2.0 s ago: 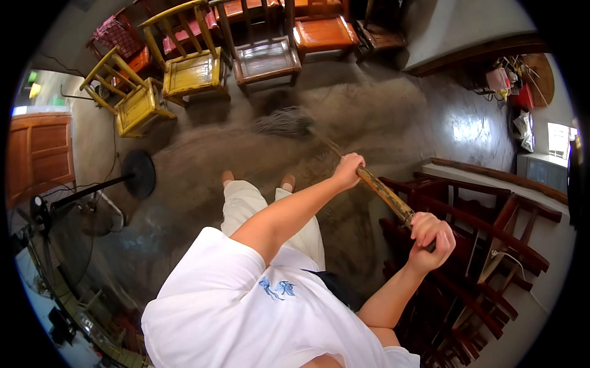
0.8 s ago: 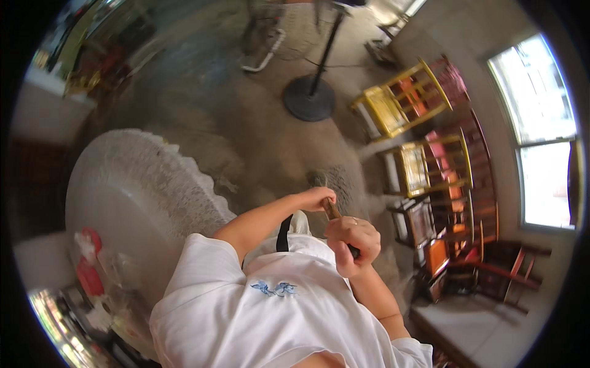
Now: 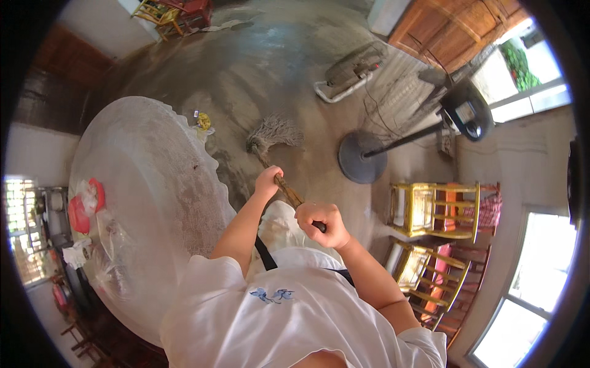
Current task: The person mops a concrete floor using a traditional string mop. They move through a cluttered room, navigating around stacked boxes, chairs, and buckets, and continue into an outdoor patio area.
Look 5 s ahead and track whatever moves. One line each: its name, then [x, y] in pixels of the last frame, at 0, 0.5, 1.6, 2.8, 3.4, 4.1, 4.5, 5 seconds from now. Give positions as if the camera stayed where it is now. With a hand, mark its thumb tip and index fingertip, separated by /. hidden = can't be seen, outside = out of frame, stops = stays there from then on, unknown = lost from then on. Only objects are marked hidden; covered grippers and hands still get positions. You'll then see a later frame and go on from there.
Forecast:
string mop with wooden handle: [275, 173] [227, 102] [235, 27] outside [437, 24] [430, 36] [446, 37] [463, 50]
left hand: [279, 177]/[278, 176] [242, 121]/[241, 119] [242, 60]/[237, 62] [369, 9]/[370, 7] [425, 40]/[428, 41] [404, 50]/[408, 52] [421, 45]/[423, 49] [446, 56]/[448, 59]
right hand: [305, 224]/[310, 229] [213, 77]/[218, 81] outside outside [442, 5]/[441, 2] [435, 3]/[435, 0] [462, 8]/[459, 7] [474, 37]/[473, 36]

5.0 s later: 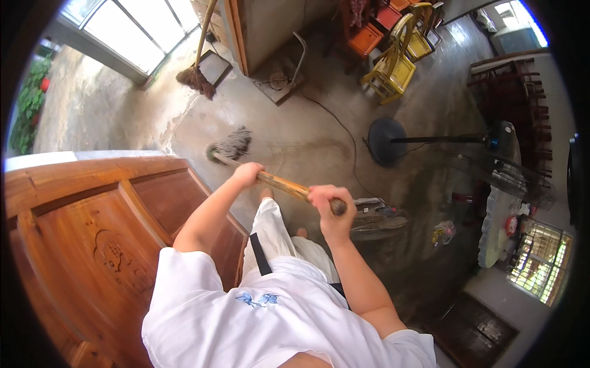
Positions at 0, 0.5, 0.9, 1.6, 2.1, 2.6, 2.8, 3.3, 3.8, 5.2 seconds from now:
string mop with wooden handle: [263, 177] [288, 161] [355, 158] [389, 75] [390, 112] [363, 213] [347, 228] [321, 180] [249, 178] [98, 81]
left hand: [261, 182]/[262, 175] [287, 170]/[287, 163] [339, 165]/[340, 161] [375, 94]/[375, 90] [369, 128]/[369, 123] [334, 213]/[340, 213] [321, 227]/[323, 227] [295, 172]/[301, 175] [245, 170]/[250, 171] [132, 87]/[132, 90]
right hand: [319, 195]/[324, 198] [389, 187]/[388, 192] [423, 177]/[426, 185] [426, 89]/[432, 97] [426, 143]/[427, 150] [377, 255]/[372, 262] [357, 257]/[350, 262] [323, 239]/[312, 232] [188, 213]/[180, 203] [62, 66]/[64, 61]

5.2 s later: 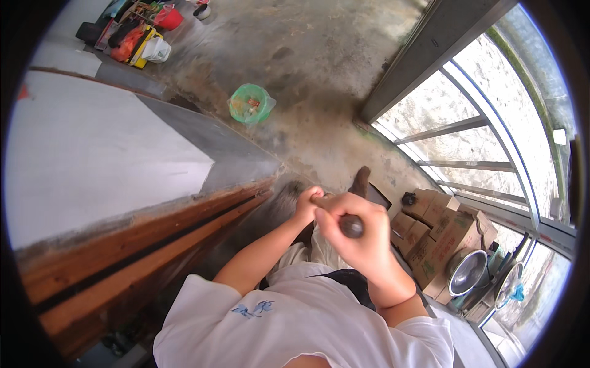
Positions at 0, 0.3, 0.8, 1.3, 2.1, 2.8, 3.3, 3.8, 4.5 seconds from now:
string mop with wooden handle: [315, 201] [324, 128] [252, 53] [213, 57] [171, 38] outside outside outside [152, 25]
left hand: [323, 199]/[320, 199] [326, 130]/[326, 128] [267, 69]/[267, 66] [226, 78]/[221, 73] [185, 58]/[183, 60] outside outside outside [170, 38]/[167, 38]
right hand: [319, 215]/[328, 223] [316, 161]/[332, 163] [265, 61]/[271, 53] [224, 30]/[226, 25] [163, 9]/[163, 7] outside outside outside [148, 1]/outside

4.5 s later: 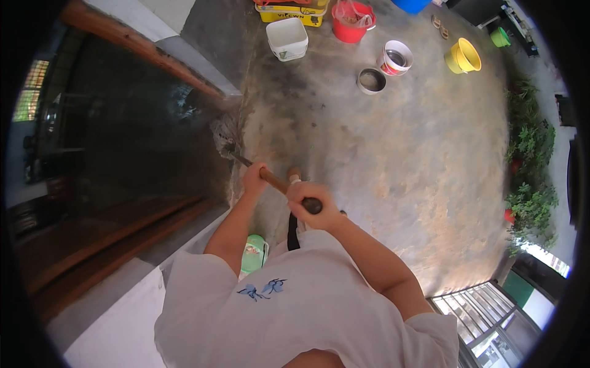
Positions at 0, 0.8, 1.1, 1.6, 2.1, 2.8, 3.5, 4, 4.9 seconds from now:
string mop with wooden handle: [263, 173] [405, 255] [412, 260] [282, 200] [170, 173] [132, 128] [153, 108] [145, 122] [176, 110]
left hand: [269, 174]/[266, 171] [400, 245]/[395, 240] [410, 257]/[408, 249] [312, 197]/[306, 190] [195, 164]/[188, 164] [159, 133]/[156, 133] [152, 116]/[153, 117] [146, 120]/[148, 126] [197, 127]/[197, 121]
right hand: [292, 205]/[299, 207] [427, 305]/[433, 310] [386, 308]/[396, 316] [220, 259]/[227, 263] [163, 210]/[161, 203] [100, 106]/[102, 104] outside [141, 7]/outside [141, 83]/[146, 84]

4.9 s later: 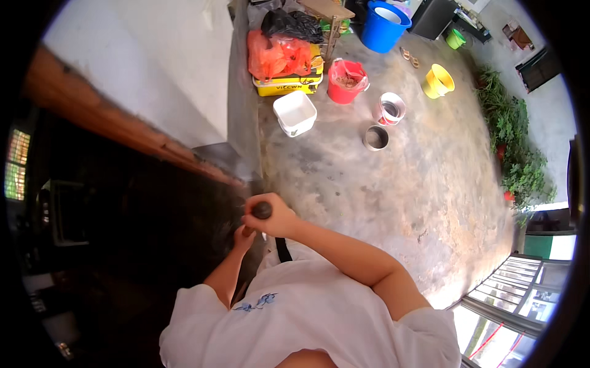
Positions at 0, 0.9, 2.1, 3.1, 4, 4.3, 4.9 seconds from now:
string mop with wooden handle: [251, 225] [385, 104] [392, 100] [405, 130] [444, 181] [472, 165] [476, 145]
left hand: [256, 230]/[251, 223] [372, 121]/[371, 118] [376, 115]/[376, 113] [391, 154]/[392, 150] [421, 193]/[421, 191] [457, 182]/[455, 179] [458, 159]/[456, 154]
right hand: [245, 220]/[251, 220] [418, 120]/[424, 117] [441, 119]/[444, 121] [462, 131]/[460, 133] [496, 180]/[495, 182] [513, 165]/[513, 167] [504, 151]/[509, 151]

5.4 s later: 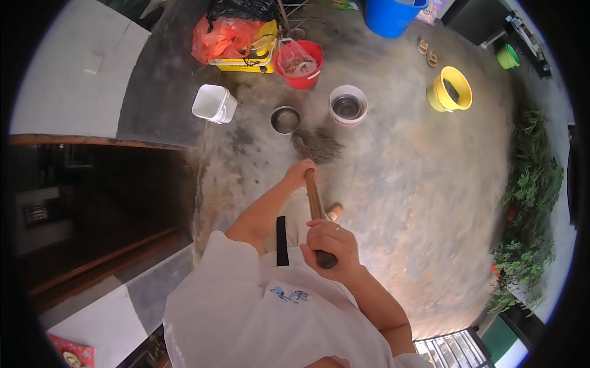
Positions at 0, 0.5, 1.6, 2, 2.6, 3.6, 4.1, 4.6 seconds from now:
string mop with wooden handle: [312, 184] [297, 108] [238, 167] [268, 183] [425, 217] [445, 106] [382, 42] [429, 66]
left hand: [317, 178]/[314, 173] [321, 118]/[313, 114] [252, 180]/[250, 173] [273, 191]/[270, 186] [409, 217]/[413, 214] [432, 125]/[431, 119] [371, 60]/[368, 52] [417, 89]/[414, 82]
right hand: [305, 243]/[315, 247] [280, 181]/[288, 183] [257, 161]/[260, 162] [297, 173]/[303, 177] [468, 279]/[469, 285] [464, 130]/[474, 130] [420, 58]/[422, 54] [485, 87]/[484, 91]

